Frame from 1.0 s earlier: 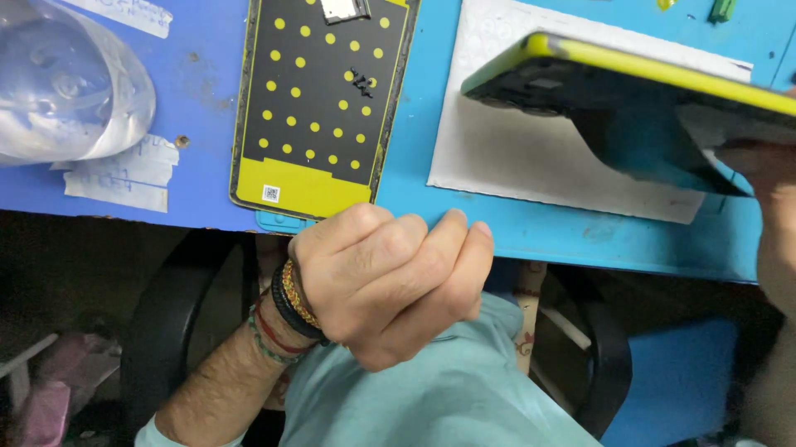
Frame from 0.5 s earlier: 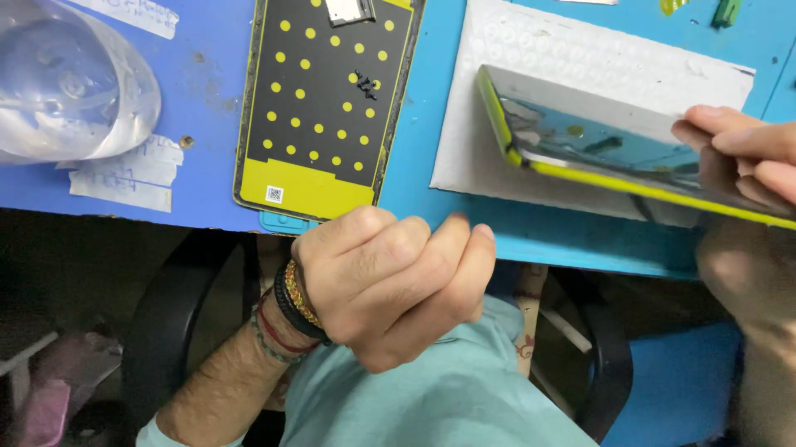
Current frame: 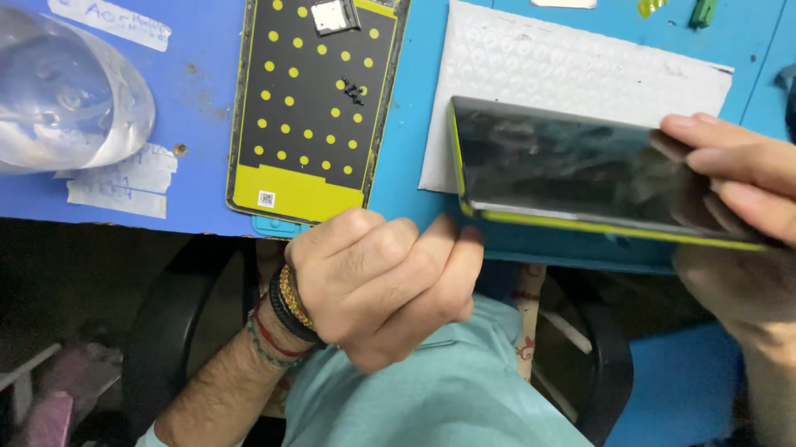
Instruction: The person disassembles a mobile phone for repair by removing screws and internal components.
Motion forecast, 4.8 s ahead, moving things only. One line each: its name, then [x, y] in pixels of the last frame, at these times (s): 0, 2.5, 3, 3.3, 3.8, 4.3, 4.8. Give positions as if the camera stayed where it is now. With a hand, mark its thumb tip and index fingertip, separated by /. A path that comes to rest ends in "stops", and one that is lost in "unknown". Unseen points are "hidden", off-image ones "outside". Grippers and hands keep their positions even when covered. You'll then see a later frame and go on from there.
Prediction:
opened phone with yellow-green frame: [622, 174] [602, 103] stops
right hand: [670, 176]/[714, 164] outside outside outside outside outside [694, 247]/[683, 247]

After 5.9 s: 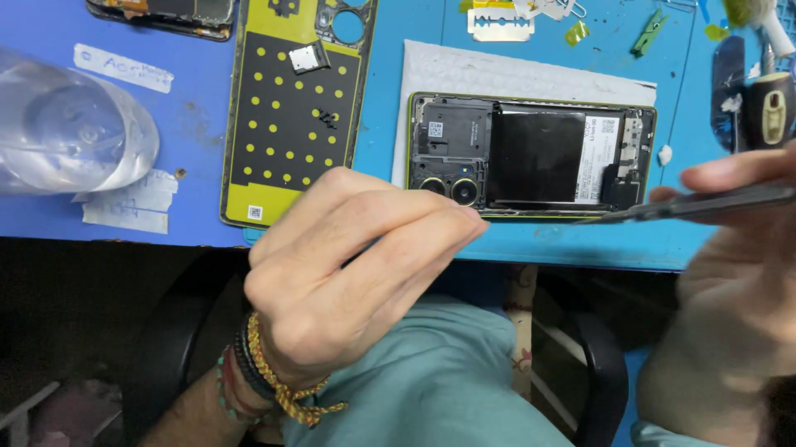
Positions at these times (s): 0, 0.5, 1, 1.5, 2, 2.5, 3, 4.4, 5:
dark gray precision screwdriver: [714, 187] [641, 219] [620, 178] [620, 166] [616, 179] [606, 187] [606, 187] [621, 191] [623, 195]
left hand: [460, 215]/[460, 195] [443, 223]/[457, 183] [444, 208]/[441, 184] [452, 204]/[447, 178] [447, 216]/[449, 190] [449, 210]/[446, 189] [452, 212]/[454, 191] [490, 218]/[438, 74] [470, 219]/[447, 157]

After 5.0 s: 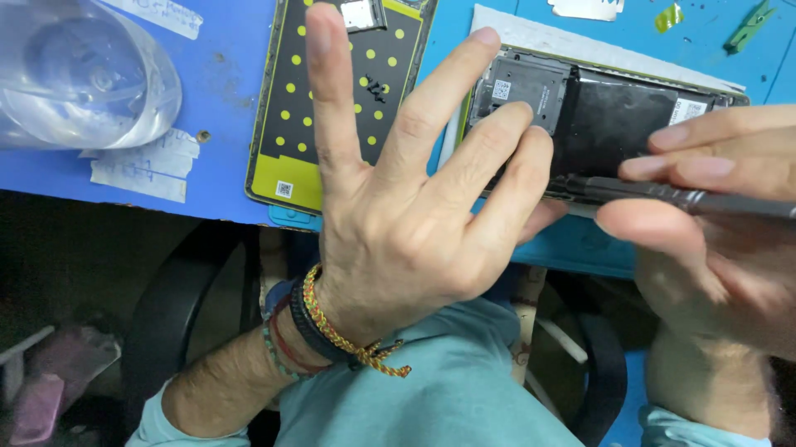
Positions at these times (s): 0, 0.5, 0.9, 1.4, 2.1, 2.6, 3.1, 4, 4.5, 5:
dark gray precision screwdriver: [690, 199] [701, 202] [627, 239] [746, 248] outside outside stops
left hand: [523, 208]/[509, 135] [544, 208]/[525, 139] [665, 242]/[615, 156] [698, 270]/[629, 182] [682, 260]/[672, 194] [664, 241]/[706, 219] [651, 253]/[792, 221] outside unknown
right hand: [634, 217]/[688, 152] [682, 172]/[678, 151] [653, 222]/[737, 163] outside outside unknown

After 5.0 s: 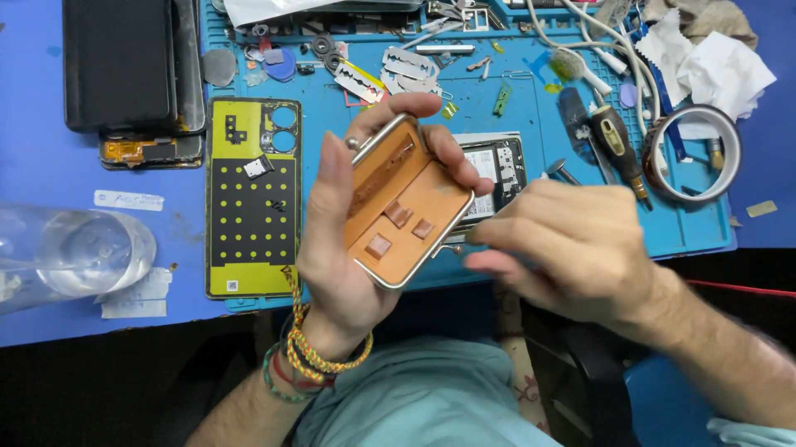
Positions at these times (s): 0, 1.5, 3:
small brown metal-rimmed clasp case: [404, 202] [398, 204] [407, 230]
left hand: [328, 145]/[424, 113] [307, 137]/[438, 151] [322, 181]/[424, 139]
right hand: [476, 244]/[494, 223] [560, 163]/[568, 155] [447, 224]/[398, 199]

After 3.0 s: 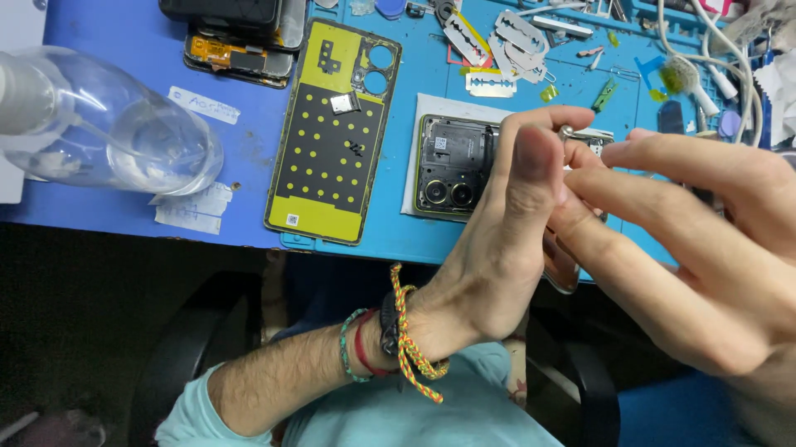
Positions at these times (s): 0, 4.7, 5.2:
left hand: [526, 145]/[585, 122] [326, 150]/[326, 156] [420, 173]/[419, 156]

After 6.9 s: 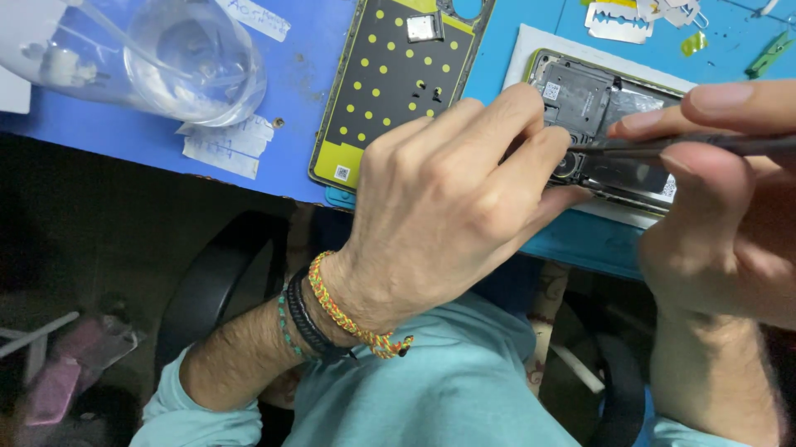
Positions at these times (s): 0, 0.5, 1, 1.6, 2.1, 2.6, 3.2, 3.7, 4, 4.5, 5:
dark gray precision screwdriver: [703, 147] [691, 138] [695, 130] [706, 127] [714, 145] [709, 126] [705, 141] [699, 154] [703, 172] [691, 185] [679, 182]
left hand: [567, 202]/[552, 149] [553, 209]/[550, 144] [457, 183]/[464, 162] [407, 120]/[416, 92] [405, 102]/[405, 131] [485, 119]/[453, 121] [490, 170]/[519, 132] [549, 175]/[560, 149] [544, 176]/[557, 166] [530, 187]/[540, 173] [524, 180]/[532, 171]
right hand: [716, 175]/[705, 132] [650, 162]/[653, 131] [738, 180]/[694, 116] [754, 191]/[706, 133] [695, 125]/[671, 122] [651, 149]/[682, 106] [684, 148]/[687, 142] [727, 166]/[688, 152] [707, 163]/[667, 191] [585, 172]/[633, 163] [664, 168]/[707, 145]

